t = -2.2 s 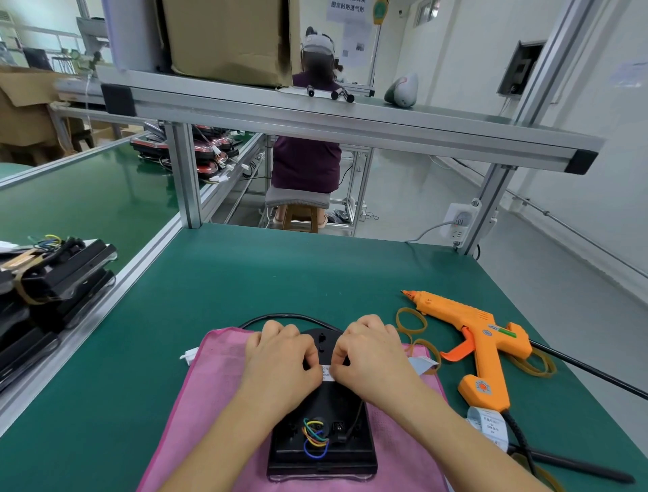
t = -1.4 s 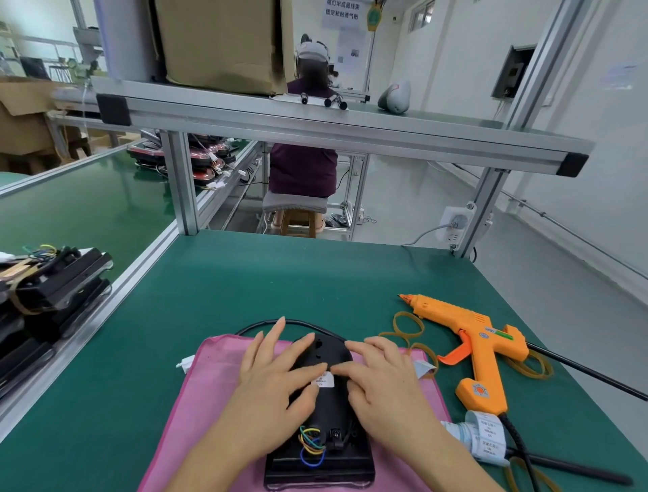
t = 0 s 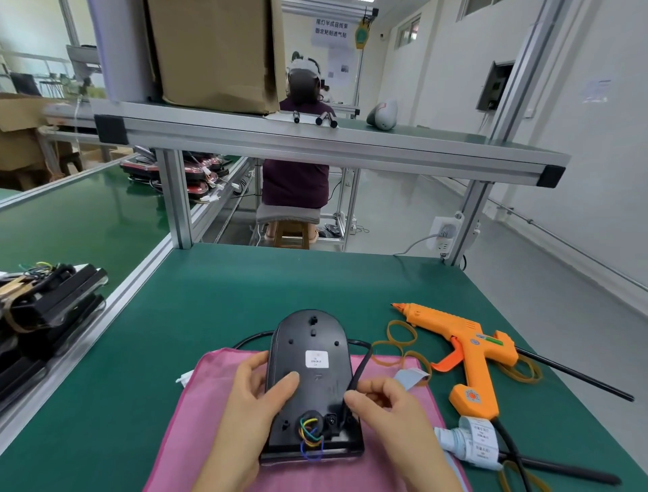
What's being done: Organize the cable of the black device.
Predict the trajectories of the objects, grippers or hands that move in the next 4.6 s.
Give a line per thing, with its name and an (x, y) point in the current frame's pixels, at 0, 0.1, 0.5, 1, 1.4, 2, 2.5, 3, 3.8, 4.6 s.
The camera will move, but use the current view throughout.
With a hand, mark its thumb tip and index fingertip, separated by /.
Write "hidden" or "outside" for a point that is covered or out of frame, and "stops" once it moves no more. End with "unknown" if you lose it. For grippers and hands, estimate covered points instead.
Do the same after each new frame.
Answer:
black device with cable: (313, 385) (316, 384) (317, 384) (317, 383) (326, 388) (325, 389) (324, 393) (320, 389) (321, 387) (330, 387)
small white label: (317, 359) (321, 360) (322, 359) (322, 357) (331, 361) (329, 363) (326, 371) (324, 368) (327, 366) (336, 366)
left hand: (296, 378)/(279, 355) (308, 382)/(281, 352) (310, 385)/(281, 352) (299, 383)/(283, 354) (321, 388)/(292, 353) (320, 301)/(327, 292) (357, 325)/(370, 324) (352, 323)/(357, 319) (359, 304)/(352, 300) (334, 306)/(322, 303)
right hand: (341, 400)/(352, 392) (337, 403)/(354, 397) (345, 399)/(361, 403) (341, 399)/(348, 394) (336, 380)/(356, 340) (334, 359)/(325, 355) (333, 365)/(320, 365) (330, 362)/(316, 363) (339, 356)/(322, 360) (340, 372)/(328, 370)

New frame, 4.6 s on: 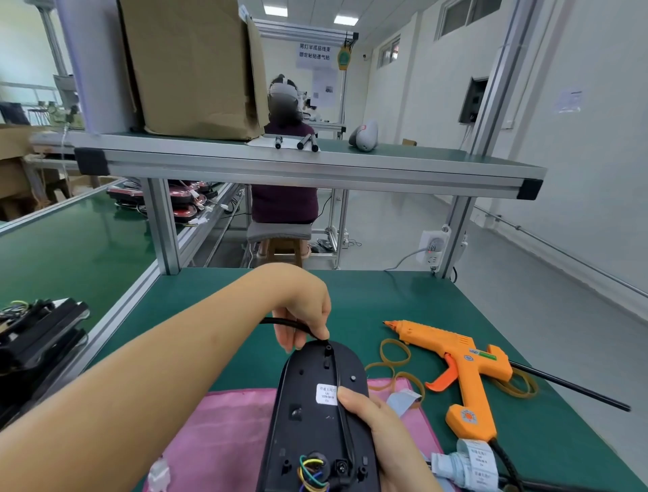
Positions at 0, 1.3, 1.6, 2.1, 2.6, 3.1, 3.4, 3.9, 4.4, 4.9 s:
black device with cable: (320, 418) (336, 380) (335, 381) (333, 382) (314, 331) (320, 340) (320, 332) (310, 299) (296, 296) (305, 329)
small white label: (326, 395) (345, 351) (344, 352) (340, 351) (323, 307) (334, 317) (330, 309) (318, 279) (297, 272) (307, 306)
left hand: (323, 331)/(310, 329) (310, 355)/(303, 352) (312, 367)/(304, 369) (318, 385)/(316, 345) (298, 330)/(299, 304) (309, 341)/(305, 297) (309, 336)/(307, 299) (295, 302)/(302, 291) (277, 303)/(284, 286) (287, 348)/(276, 296)
right hand: (330, 402)/(318, 399) (349, 355)/(345, 349) (350, 358)/(343, 353) (347, 355)/(339, 349) (330, 351)/(324, 349) (341, 382)/(322, 358) (333, 362)/(344, 329) (287, 371)/(268, 367) (352, 357)/(328, 340) (365, 325)/(360, 309)

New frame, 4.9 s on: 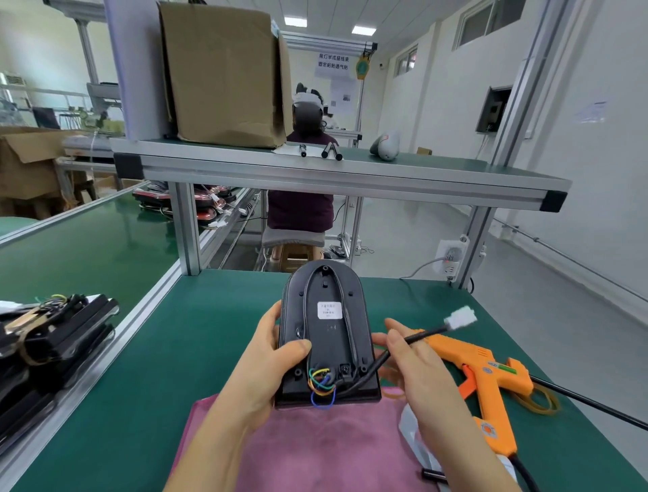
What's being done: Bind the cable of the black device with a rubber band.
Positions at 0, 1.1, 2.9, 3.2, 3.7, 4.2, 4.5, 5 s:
black device with cable: (326, 333) (337, 407) (361, 415) (343, 417) (359, 412) (338, 436) (356, 416) (360, 409)
small white label: (329, 310) (340, 384) (365, 395) (347, 400) (361, 390) (336, 420) (359, 394) (357, 382)
tan rubber band: hidden hidden (366, 323) (358, 335) (360, 346) (362, 358) (353, 353) (372, 358)
left hand: (309, 350)/(298, 299) (380, 341)/(325, 274) (362, 330)/(359, 331) (353, 335)/(350, 338) (331, 358)/(339, 360) (379, 355)/(350, 319) (339, 349)/(306, 330) (346, 351)/(327, 381)
right hand: (386, 332)/(381, 315) (338, 369)/(384, 315) (369, 396)/(374, 372) (356, 401)/(349, 354) (369, 404)/(351, 382) (346, 423)/(342, 402) (364, 402)/(361, 391) (360, 381)/(372, 370)

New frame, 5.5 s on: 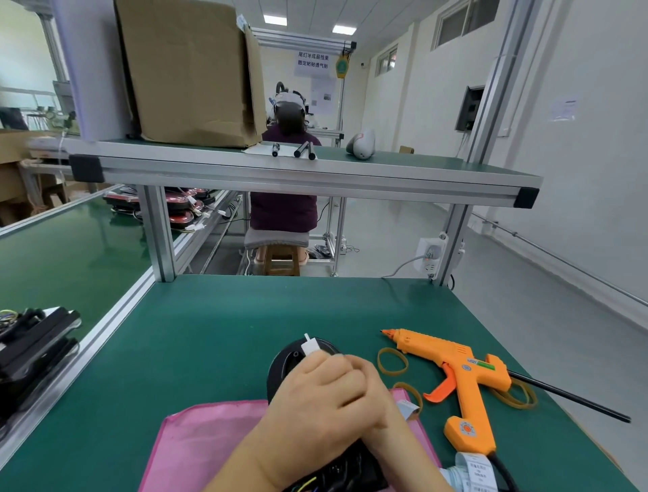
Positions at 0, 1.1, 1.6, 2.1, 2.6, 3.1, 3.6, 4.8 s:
black device with cable: (299, 370) (327, 412) (317, 407) (316, 408) (301, 407) (302, 411) (305, 414) (331, 379)
small white label: hidden (332, 384) (318, 382) (315, 384) (296, 380) (297, 384) (305, 387) (345, 371)
tan rubber band: hidden (324, 389) (322, 389) (322, 389) (309, 383) (306, 389) (305, 395) (340, 379)
left hand: (364, 386)/(368, 397) (325, 410)/(309, 363) (302, 404)/(291, 360) (309, 413)/(289, 362) (285, 405)/(289, 374) (286, 407)/(296, 380) (298, 408)/(288, 369) (259, 367)/(291, 366)
right hand: (327, 398)/(330, 372) (343, 384)/(339, 371) (360, 363)/(350, 353) (363, 371)/(348, 382) (342, 383)/(331, 373) (318, 357)/(333, 343) (321, 350)/(331, 343) (355, 376)/(378, 363)

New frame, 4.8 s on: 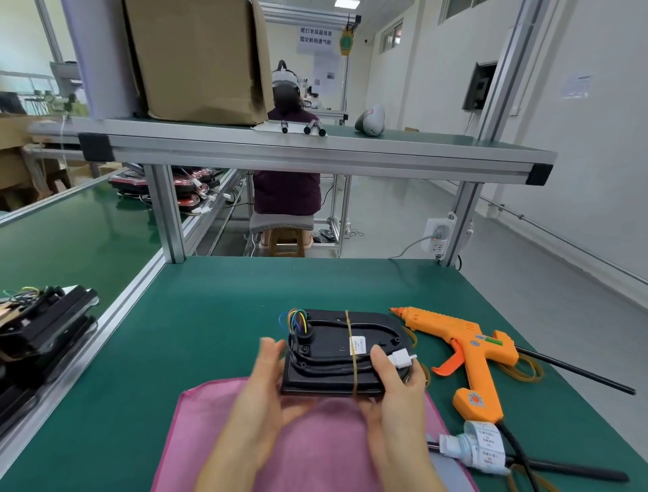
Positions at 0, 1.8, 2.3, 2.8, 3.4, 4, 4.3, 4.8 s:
black device with cable: (344, 352) hidden hidden hidden (330, 405) (305, 421) (309, 425) (313, 407)
small white label: (357, 345) hidden hidden hidden (335, 415) (330, 454) (334, 458) (329, 415)
tan rubber band: (352, 352) hidden hidden hidden (328, 409) (333, 438) (337, 441) (316, 416)
tan rubber band: (408, 338) hidden hidden hidden (259, 345) (319, 338) (320, 340) (316, 325)

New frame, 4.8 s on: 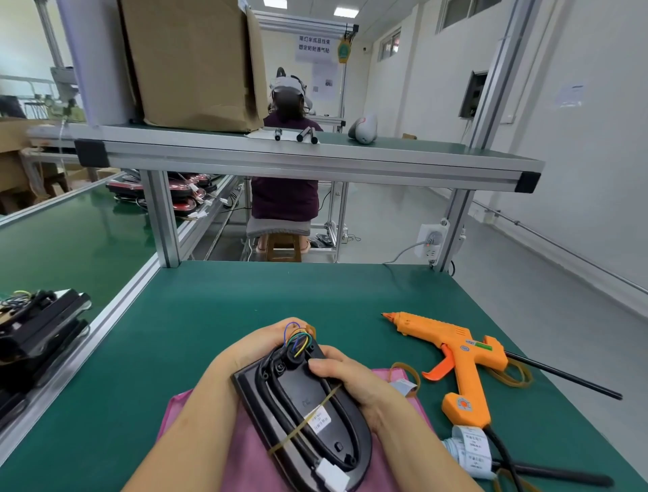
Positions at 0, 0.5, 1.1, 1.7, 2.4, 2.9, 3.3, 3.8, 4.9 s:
black device with cable: (302, 411) (308, 405) (314, 383) (327, 373) (316, 366) (321, 366) (320, 368) (319, 374) (309, 377)
small white label: (318, 419) (318, 410) (317, 385) (327, 372) (312, 367) (319, 363) (321, 368) (316, 376) (305, 381)
tan rubber band: (305, 420) (307, 410) (313, 379) (325, 366) (310, 359) (322, 354) (318, 361) (315, 367) (313, 371)
tan rubber band: (306, 330) (312, 323) (319, 315) (311, 310) (321, 308) (323, 324) (313, 334) (314, 337) (308, 340)
left hand: (309, 331)/(314, 333) (304, 331)/(309, 331) (296, 304)/(300, 311) (275, 333)/(269, 330) (292, 290)/(285, 305) (309, 308)/(302, 319) (278, 340)/(271, 354) (274, 341)/(265, 343) (301, 345)/(296, 347)
right hand: (304, 373)/(299, 357) (308, 368)/(306, 376) (318, 340)/(332, 342) (332, 328)/(342, 327) (318, 325)/(334, 332) (324, 325)/(327, 336) (334, 337)/(332, 334) (326, 332)/(338, 331) (348, 339)/(328, 344)

